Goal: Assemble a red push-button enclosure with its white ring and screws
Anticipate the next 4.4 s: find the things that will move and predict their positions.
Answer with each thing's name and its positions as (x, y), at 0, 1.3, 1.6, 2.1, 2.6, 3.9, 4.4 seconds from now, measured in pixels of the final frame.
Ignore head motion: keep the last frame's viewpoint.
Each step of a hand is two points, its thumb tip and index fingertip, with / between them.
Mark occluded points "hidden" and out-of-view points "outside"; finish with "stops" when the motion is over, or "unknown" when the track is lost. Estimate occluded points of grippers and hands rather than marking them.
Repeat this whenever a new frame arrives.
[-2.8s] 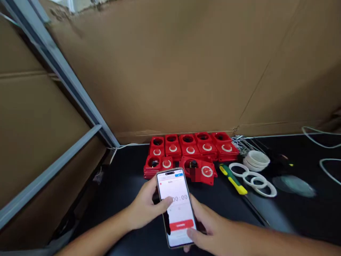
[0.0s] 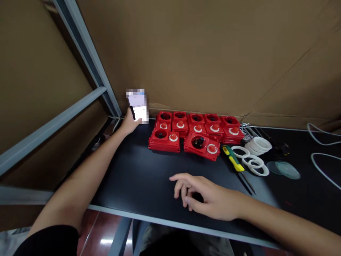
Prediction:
right hand: (185, 202)/(168, 184) (187, 202)/(170, 184) (187, 202)/(170, 184) (188, 201)/(170, 183) (188, 199)/(170, 182) (193, 205)/(198, 209) (196, 211)/(201, 211)

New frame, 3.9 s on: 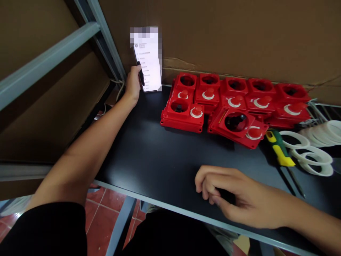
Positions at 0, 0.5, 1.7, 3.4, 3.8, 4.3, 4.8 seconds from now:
smartphone: (148, 60) (148, 59) hidden (146, 63) (142, 65) (138, 65) (140, 61)
right hand: (212, 197)/(221, 205) (216, 204)/(226, 208) (221, 205)/(229, 206) (220, 206)/(228, 205) (220, 208)/(226, 206) (211, 204)/(219, 202) (202, 201)/(210, 201)

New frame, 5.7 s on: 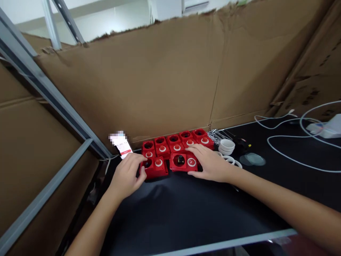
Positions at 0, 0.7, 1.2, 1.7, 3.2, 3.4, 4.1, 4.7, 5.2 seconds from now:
left hand: (141, 165)/(146, 162) (162, 182)/(169, 181) (165, 184)/(171, 183) (166, 186)/(172, 186) (118, 151)/(116, 138) (120, 151)/(117, 138) (126, 153)/(114, 140) (127, 154)/(117, 140) (126, 154)/(119, 147)
right hand: (187, 171)/(183, 151) (190, 167)/(187, 154) (190, 169)/(187, 157) (192, 165)/(187, 155) (192, 165)/(187, 156) (192, 165)/(187, 155) (192, 165)/(187, 155) (192, 165)/(187, 156) (192, 165)/(188, 153)

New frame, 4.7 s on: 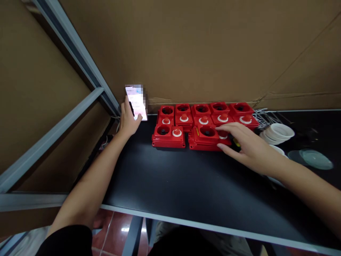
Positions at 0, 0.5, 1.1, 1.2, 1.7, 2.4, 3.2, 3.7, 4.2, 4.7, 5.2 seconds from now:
red enclosure cover with button: (213, 134) (213, 134) (211, 133) (211, 135) (208, 154) (200, 170) (200, 169) (200, 169) (200, 168) (204, 167) (206, 169)
white plastic ring: (282, 130) (282, 130) (282, 130) (282, 130) (282, 130) (282, 130) (282, 130) (280, 128) (280, 127) (229, 149) (200, 165)
left hand: (138, 116)/(129, 97) (137, 115)/(130, 104) (180, 156)/(180, 161) (181, 158)/(181, 162) (183, 162)/(181, 149) (186, 180)/(192, 158) (183, 178)/(191, 159) (183, 177)/(191, 159) (183, 177)/(191, 159) (191, 180)/(192, 159) (196, 182)/(194, 159)
right hand: (218, 143)/(213, 131) (217, 143)/(215, 128) (215, 145)/(213, 128) (215, 146)/(213, 128) (213, 170)/(207, 140) (205, 187)/(196, 158) (284, 117)/(278, 115) (268, 132)/(274, 124) (268, 132)/(270, 127) (227, 159)/(223, 144) (198, 178)/(195, 156)

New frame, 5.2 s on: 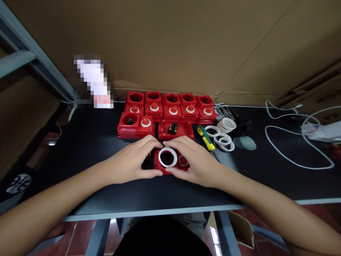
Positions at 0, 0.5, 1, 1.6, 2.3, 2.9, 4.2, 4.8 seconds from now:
left hand: (163, 174)/(163, 151) (165, 174)/(164, 150) (164, 171)/(162, 154) (163, 172)/(161, 155) (162, 168)/(162, 154) (159, 166)/(163, 154) (161, 173)/(161, 154) (161, 173)/(161, 156)
right hand: (166, 170)/(163, 149) (168, 169)/(162, 150) (168, 169)/(164, 144) (166, 171)/(164, 149) (167, 172)/(166, 151) (166, 172)/(165, 151) (172, 168)/(163, 154) (170, 170)/(165, 159)

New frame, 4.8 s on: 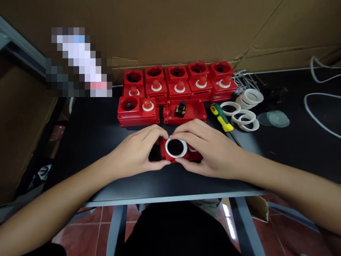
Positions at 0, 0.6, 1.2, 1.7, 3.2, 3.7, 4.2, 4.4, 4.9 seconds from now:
right hand: (177, 157)/(170, 145) (178, 157)/(170, 147) (177, 157)/(171, 140) (181, 156)/(171, 145) (181, 162)/(169, 138) (178, 157)/(172, 137) (184, 154)/(175, 137) (181, 153)/(175, 136) (180, 153)/(175, 135)

